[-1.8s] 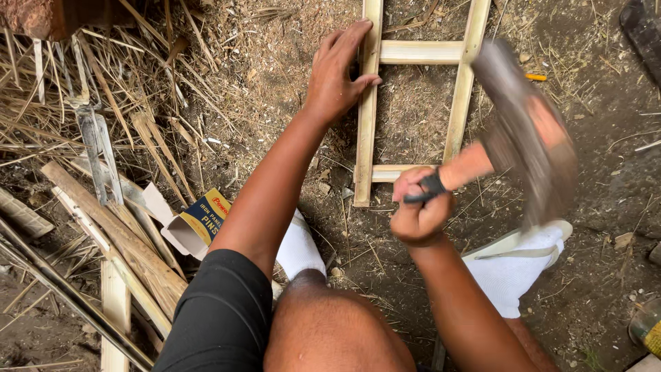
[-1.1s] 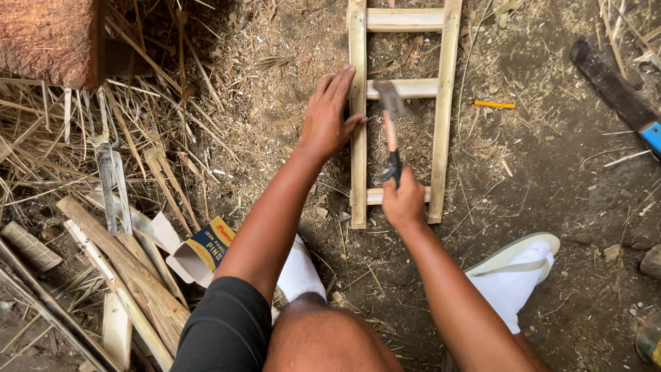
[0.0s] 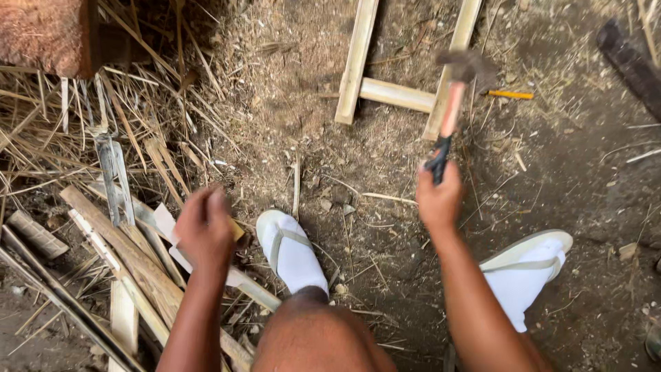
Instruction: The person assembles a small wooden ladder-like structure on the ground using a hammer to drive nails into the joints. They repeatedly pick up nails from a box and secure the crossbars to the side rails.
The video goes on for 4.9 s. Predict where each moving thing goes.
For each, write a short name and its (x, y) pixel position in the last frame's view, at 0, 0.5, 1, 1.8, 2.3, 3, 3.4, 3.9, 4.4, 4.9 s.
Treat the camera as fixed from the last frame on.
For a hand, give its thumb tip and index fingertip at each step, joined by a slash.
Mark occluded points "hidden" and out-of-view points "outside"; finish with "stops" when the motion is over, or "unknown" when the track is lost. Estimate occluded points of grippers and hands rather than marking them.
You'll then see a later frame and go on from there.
claw hammer: (450, 116) (403, 169) (407, 164) (396, 148) (440, 175) (395, 119) (375, 136) (390, 130) (436, 170) (431, 149)
bamboo ladder frame: (410, 46) (410, 46) (410, 46) (392, 61) (390, 57) (391, 48) (389, 58) (384, 53) (377, 81) (377, 81)
blue and yellow box of panel pins: (233, 231) (216, 241) (210, 243) (218, 242) (218, 242) (218, 242) (218, 242) (218, 242) (218, 242) (224, 245)
left hand: (220, 193)/(217, 192) (204, 257)/(197, 255) (192, 264)/(190, 258) (351, 91)/(347, 86) (349, 101)/(331, 91) (353, 107)/(335, 105) (349, 107)/(335, 105) (337, 100)/(330, 108) (240, 169)/(238, 169) (212, 251)/(205, 251)
right hand: (422, 168)/(430, 163) (391, 211)/(395, 209) (393, 208)/(396, 209) (391, 194)/(386, 193) (388, 199)/(387, 191) (397, 165)/(400, 169) (395, 170)/(398, 172) (399, 174)/(399, 173) (420, 204)/(410, 213) (429, 183)/(411, 196)

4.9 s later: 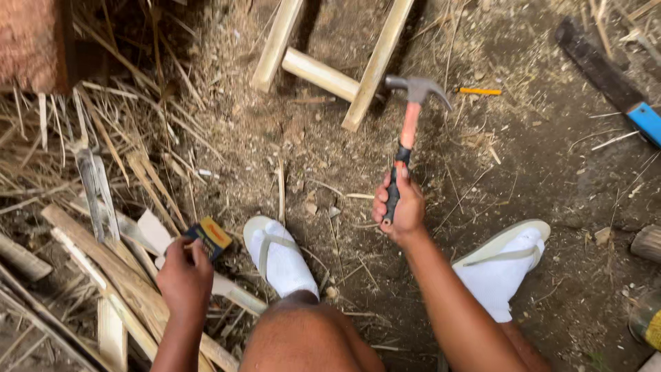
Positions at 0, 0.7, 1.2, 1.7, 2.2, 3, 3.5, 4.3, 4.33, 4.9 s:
claw hammer: (408, 134) (356, 137) (371, 125) (374, 125) (366, 120) (358, 122) (361, 116) (360, 121) (365, 124) (409, 174)
bamboo ladder frame: (339, 43) (339, 43) (339, 43) (339, 43) (339, 43) (261, 38) (271, 31) (281, 25) (282, 26) outside
left hand: (194, 245)/(188, 245) (205, 263)/(198, 262) (179, 247)/(175, 249) (318, 98)/(319, 91) (325, 87)/(320, 82) (326, 97)/(320, 104) (325, 97)/(319, 107) (324, 100)/(318, 109) (324, 100)/(318, 108) (321, 111)/(322, 120)
right hand: (408, 168)/(391, 182) (368, 180)/(370, 183) (376, 165)/(374, 180) (382, 154)/(369, 172) (364, 163)/(362, 174) (366, 165)/(370, 167) (366, 163)/(364, 167) (367, 168)/(370, 169) (368, 169)/(370, 169) (406, 213)/(410, 205)

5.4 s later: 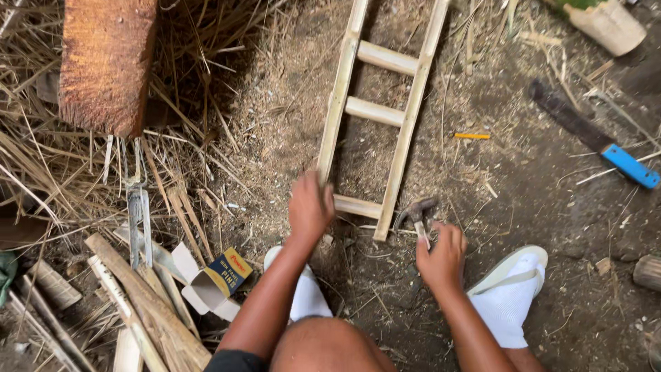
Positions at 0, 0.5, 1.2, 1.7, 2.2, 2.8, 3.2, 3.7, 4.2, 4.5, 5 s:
claw hammer: (421, 231) (436, 220) stops
bamboo ladder frame: (376, 109) (359, 144) (336, 119) stops
pale bamboo slat: (124, 310) (124, 310) (124, 310) outside outside outside outside outside outside outside outside
left hand: (333, 191)/(323, 175) (328, 215)/(313, 218) (248, 312)/(245, 301) outside outside outside outside outside outside outside outside
right hand: (422, 240)/(435, 226) (388, 205)/(403, 194) (417, 248)/(428, 243) (418, 271)/(425, 260) (430, 290)/(433, 287) (426, 289)/(427, 280) (419, 292)/(419, 282) (425, 295)/(425, 284) (436, 293)/(436, 277) (436, 289)/(434, 273) (425, 284)/(425, 273)

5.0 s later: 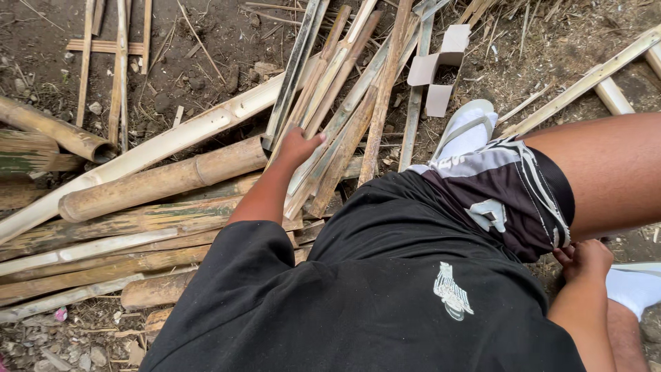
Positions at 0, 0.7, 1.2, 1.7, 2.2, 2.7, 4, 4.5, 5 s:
bamboo slat with dark stain: (341, 74) (338, 89) (338, 75) (343, 80) (376, 68) hidden outside outside outside
pale bamboo slat: (328, 74) (348, 56) (359, 30) (344, 41) (326, 54) (636, 11) outside outside outside
grey bamboo slat: (318, 67) (318, 67) (318, 67) (328, 71) (356, 68) hidden outside outside outside
left hand: (318, 137)/(305, 136) (294, 157)/(284, 147) (299, 150)/(289, 140) (295, 148)/(292, 144) (306, 140)/(299, 138) outside (651, 107)/(624, 110) outside/(649, 93) outside
right hand: (578, 230)/(578, 228) (585, 235)/(583, 238) (584, 234)/(584, 235) (579, 236)/(579, 237) (575, 230)/(571, 232) (619, 193)/(620, 191) (634, 130)/(633, 133) (641, 131)/(635, 133) outside

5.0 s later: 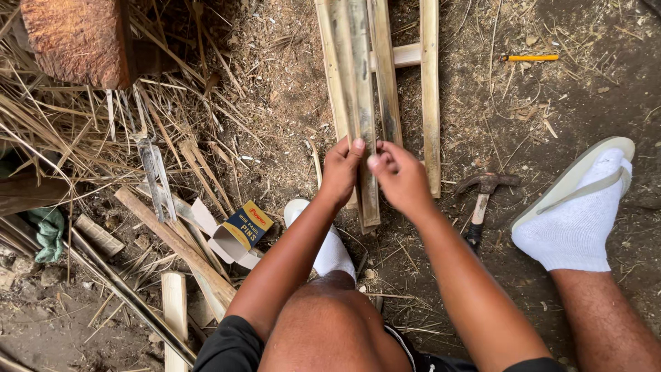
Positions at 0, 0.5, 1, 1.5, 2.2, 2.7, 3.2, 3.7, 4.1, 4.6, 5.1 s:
bamboo ladder frame: (405, 58) (405, 58) (382, 84) (387, 110) (399, 140) stops
bamboo slat with dark stain: (385, 83) (385, 83) (385, 83) (385, 83) (385, 83) (385, 83) (385, 83) (385, 83) (398, 124) (398, 137) (393, 137)
pale bamboo slat: (362, 103) (412, 107) (412, 108) (412, 108) (412, 108) (424, 109) (426, 102) (467, 131) (458, 133) stops
grey bamboo slat: (346, 93) (349, 111) (369, 114) (369, 114) (369, 114) (365, 112) (358, 108) (312, 132) (305, 139) stops
left hand: (359, 139)/(372, 143) (361, 123)/(357, 139) (357, 131)/(343, 133) (350, 110)/(343, 99) (228, 230)/(225, 225) (374, 189)/(373, 193) (353, 207)/(358, 213) (308, 187)/(302, 192) (237, 231)/(234, 230) (234, 239)/(228, 234) (243, 215)/(242, 217)
right hand: (377, 160)/(381, 147) (420, 145)/(423, 135) (430, 142)/(438, 129) (440, 123)/(447, 112) (401, 180)/(396, 180) (427, 172)/(423, 171) (425, 184)/(424, 173) (461, 175)/(473, 163) (389, 183)/(389, 178) stops

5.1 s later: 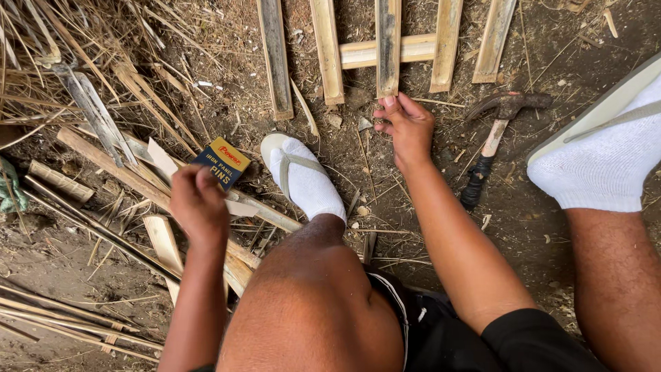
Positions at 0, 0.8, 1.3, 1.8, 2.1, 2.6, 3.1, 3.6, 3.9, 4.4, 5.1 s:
claw hammer: (491, 145) (491, 145) (494, 132) (405, 119) (407, 114) (402, 115) (445, 127) (449, 131) (437, 150) (398, 101) (420, 133)
bamboo slat with dark stain: (387, 49) (373, 13) (357, 16) (324, 40) (326, 38) (349, 32) (364, 40) (364, 39) (355, 36) (343, 22) (347, 28)
left hand: (206, 167)/(206, 169) (385, 46)/(380, 41) (378, 43)/(377, 43) (375, 46)/(373, 39) (374, 43)/(372, 39) (375, 18)/(380, 1) outside outside outside outside outside
right hand: (388, 99)/(386, 91) (387, 92)/(385, 85) (475, 157)/(499, 157) (403, 143)/(409, 132) (402, 133)/(406, 130) (402, 138)/(412, 140) (438, 147)/(432, 154) (444, 150)/(436, 157) (423, 164)/(420, 150) (407, 131)/(408, 135) (409, 138)/(416, 135)

